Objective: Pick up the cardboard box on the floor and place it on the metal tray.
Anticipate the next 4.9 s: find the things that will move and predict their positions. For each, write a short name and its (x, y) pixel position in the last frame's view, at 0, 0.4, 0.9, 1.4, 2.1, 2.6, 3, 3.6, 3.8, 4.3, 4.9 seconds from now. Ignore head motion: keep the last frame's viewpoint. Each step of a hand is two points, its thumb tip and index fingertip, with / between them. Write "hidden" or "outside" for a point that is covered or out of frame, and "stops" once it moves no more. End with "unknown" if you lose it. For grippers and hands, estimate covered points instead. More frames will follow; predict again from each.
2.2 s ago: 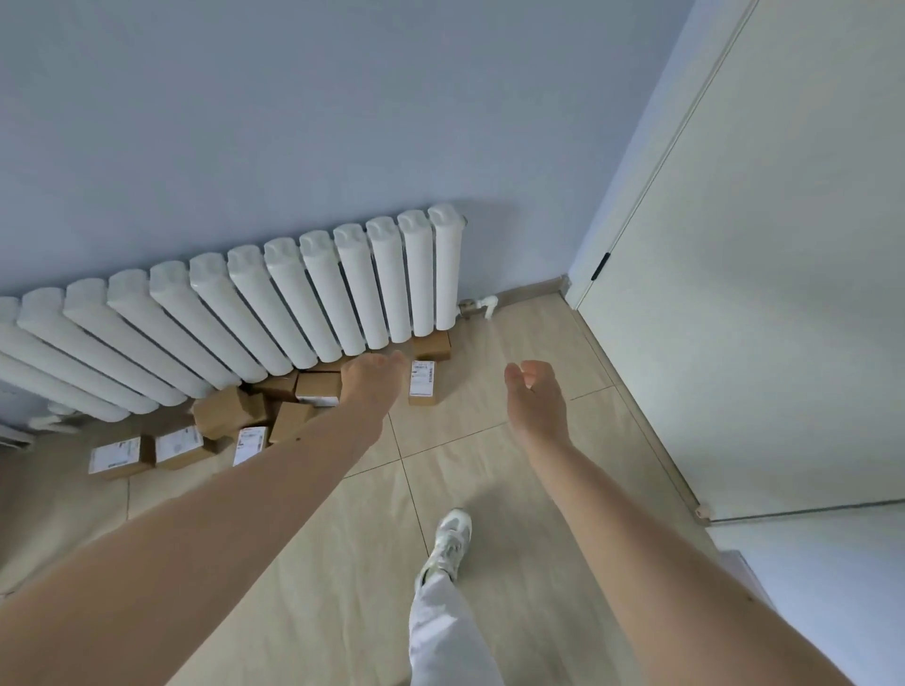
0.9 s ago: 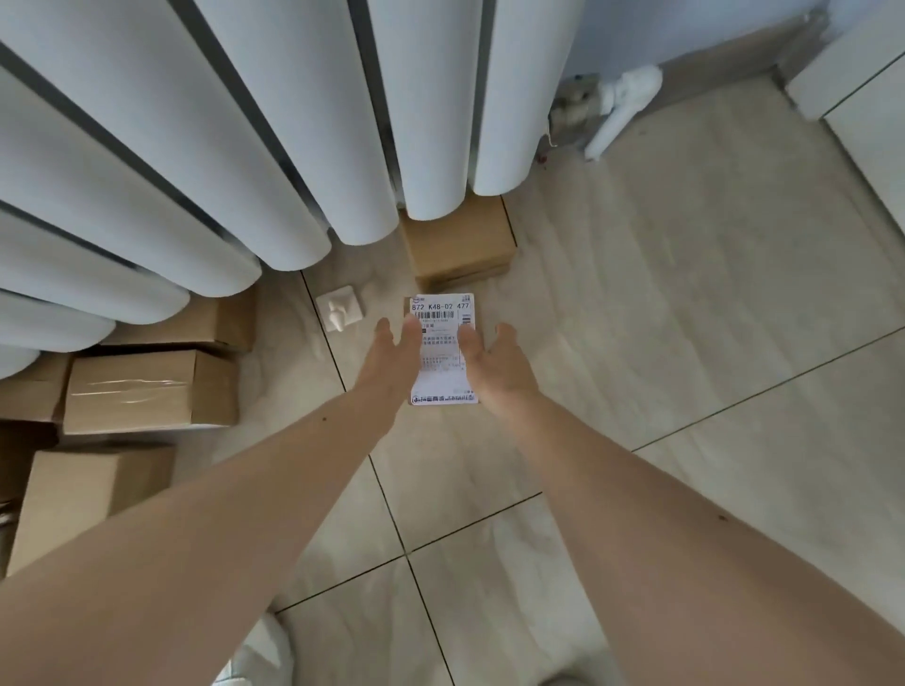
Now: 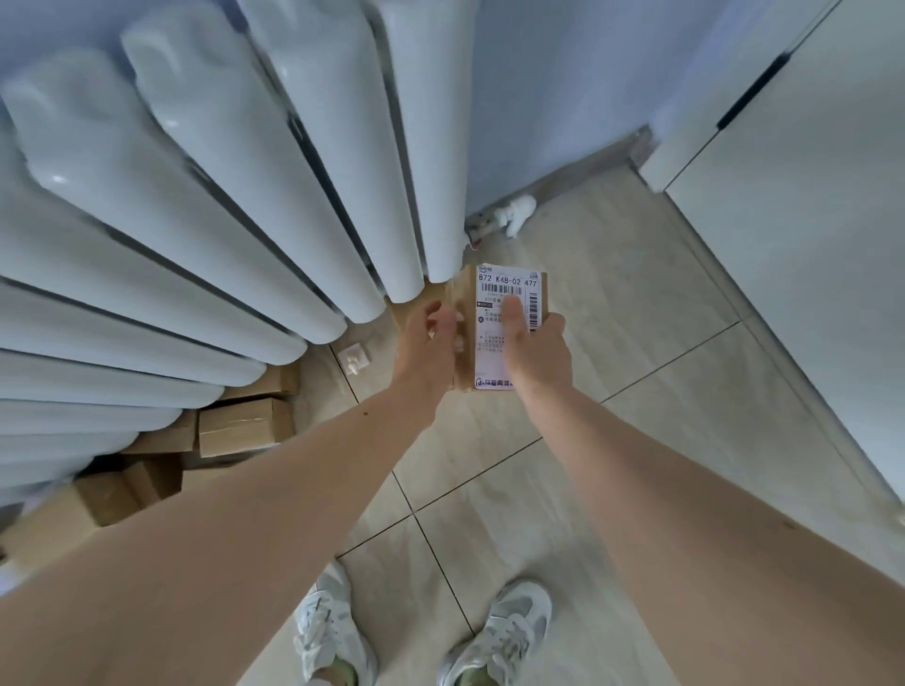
small cardboard box with white shipping label: (502, 327) (666, 222) hidden hidden hidden hidden hidden hidden hidden hidden hidden
left hand: (444, 306)/(446, 303) (584, 135)/(524, 169) unknown
right hand: (510, 293)/(526, 327) (806, 121)/(721, 245) unknown

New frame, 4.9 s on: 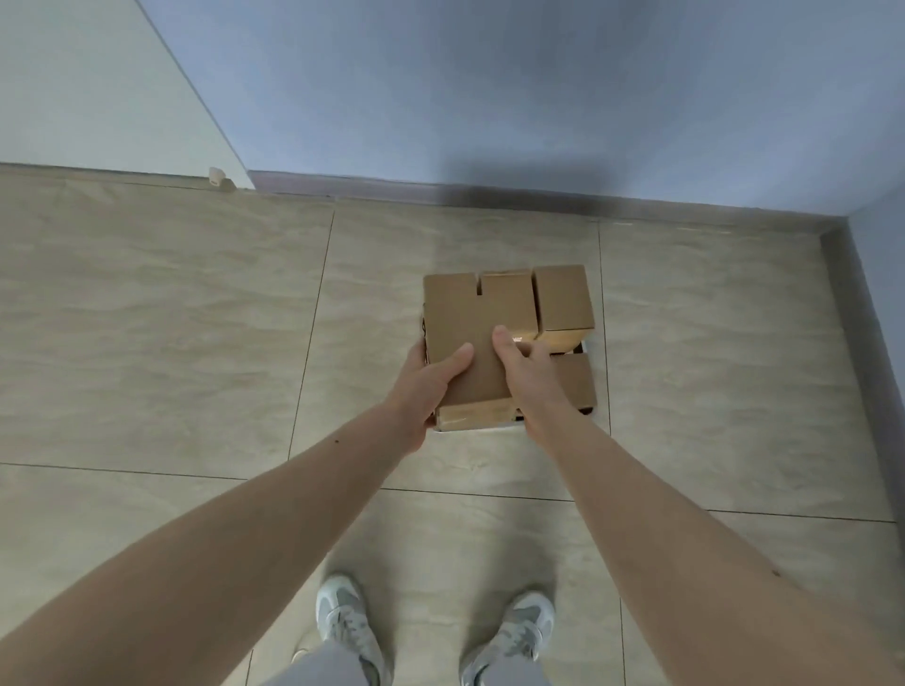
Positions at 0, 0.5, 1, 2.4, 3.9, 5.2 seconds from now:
small cardboard box with white shipping label: (471, 361) (468, 402) (460, 395) (453, 391) (441, 399) hidden
left hand: (476, 347)/(453, 336) (476, 398)/(464, 398) (465, 391)/(454, 389) (456, 384)/(451, 389) (390, 355)/(382, 369) unknown
right hand: (497, 327)/(501, 347) (477, 391)/(486, 394) (469, 384)/(480, 380) (466, 375)/(470, 376) (456, 330)/(474, 341) unknown

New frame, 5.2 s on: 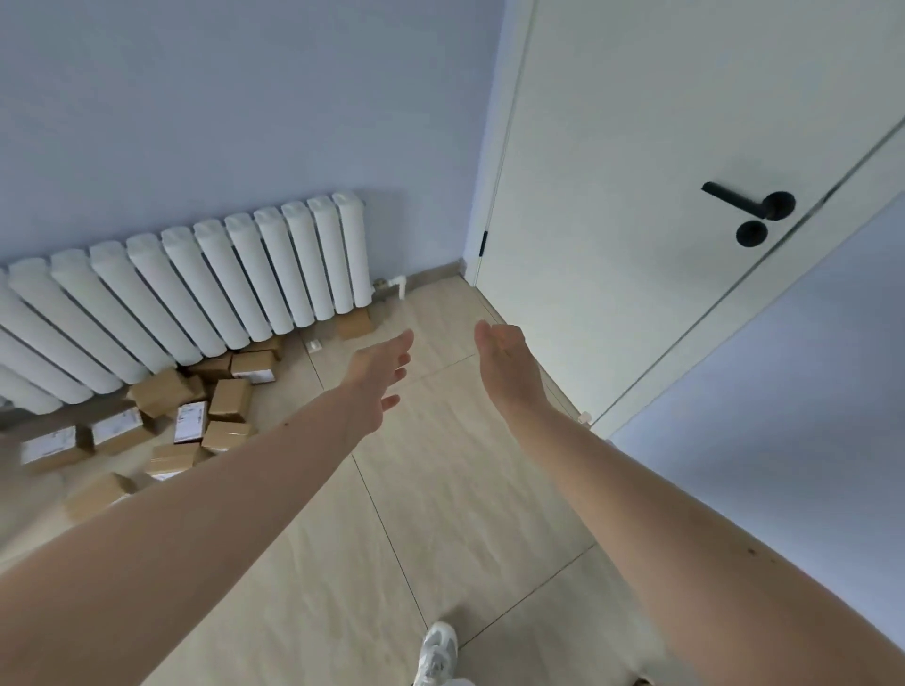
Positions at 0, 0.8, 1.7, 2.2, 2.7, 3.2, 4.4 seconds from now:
left hand: (413, 332)/(413, 346) (260, 168)/(265, 186) (297, 217)/(299, 228) (329, 290)/(321, 304) (334, 308)/(321, 323) (340, 310)/(324, 322) (350, 308)/(351, 313)
right hand: (481, 320)/(486, 329) (301, 168)/(312, 184) (337, 217)/(341, 227) (346, 282)/(355, 291) (344, 305)/(361, 311) (357, 308)/(378, 316) (366, 309)/(367, 315)

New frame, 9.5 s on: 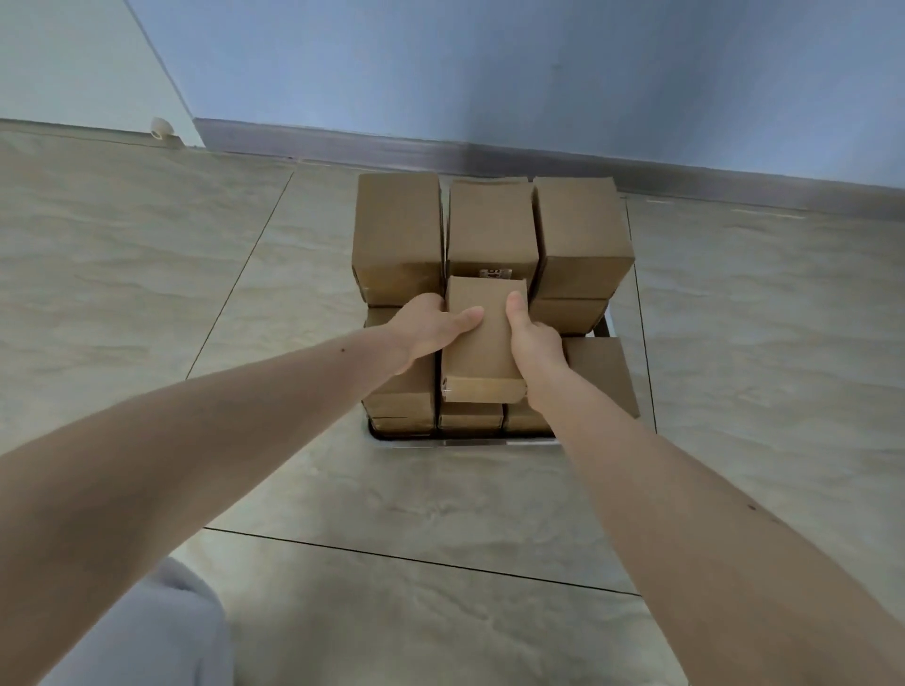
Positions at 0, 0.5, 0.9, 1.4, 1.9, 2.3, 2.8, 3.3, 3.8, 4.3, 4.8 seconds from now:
small plain brown cardboard box: (484, 338) (479, 355) (470, 370) (469, 370) (470, 371) (471, 357) (471, 357) (471, 357) (471, 357) hidden hidden
left hand: (481, 309)/(453, 311) (476, 330)/(445, 322) (463, 340)/(436, 303) (461, 363)/(437, 328) (465, 358)/(439, 328) (451, 323)/(428, 304) (370, 205)/(338, 207) unknown
right hand: (511, 289)/(501, 330) (501, 309)/(501, 341) (499, 316)/(513, 340) (501, 334)/(505, 345) (506, 324)/(510, 338) (514, 320)/(527, 315) (485, 192)/(504, 198) unknown

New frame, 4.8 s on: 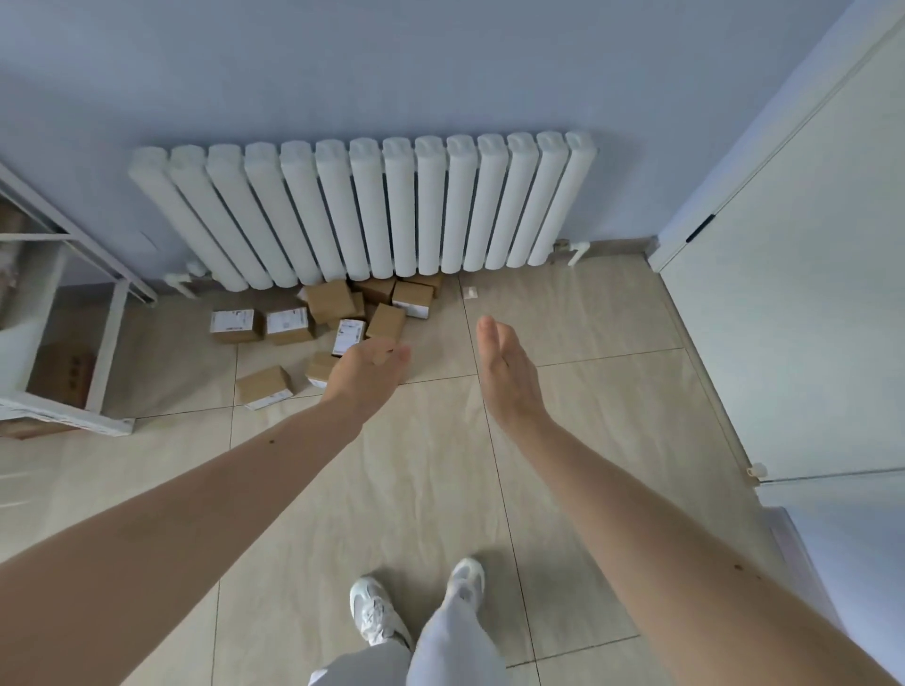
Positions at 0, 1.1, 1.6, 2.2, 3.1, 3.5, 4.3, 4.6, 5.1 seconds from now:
small taped cardboard box with label: (263, 386) (263, 386) (263, 386) (266, 384) (273, 331) (266, 284) (284, 215) (341, 213) (519, 397)
left hand: (403, 340)/(408, 351) (214, 304)/(219, 321) (255, 360)/(243, 355) (260, 367)/(260, 378) (274, 319)/(267, 322) (274, 253)/(275, 286) (293, 173)/(334, 221) (361, 161)/(390, 206) (553, 325)/(569, 353)
right hand: (488, 312)/(476, 328) (261, 298)/(280, 310) (281, 359)/(295, 366) (282, 361)/(288, 375) (281, 298)/(299, 319) (283, 245)/(301, 263) (328, 135)/(380, 184) (378, 165)/(423, 217) (540, 384)/(536, 403)

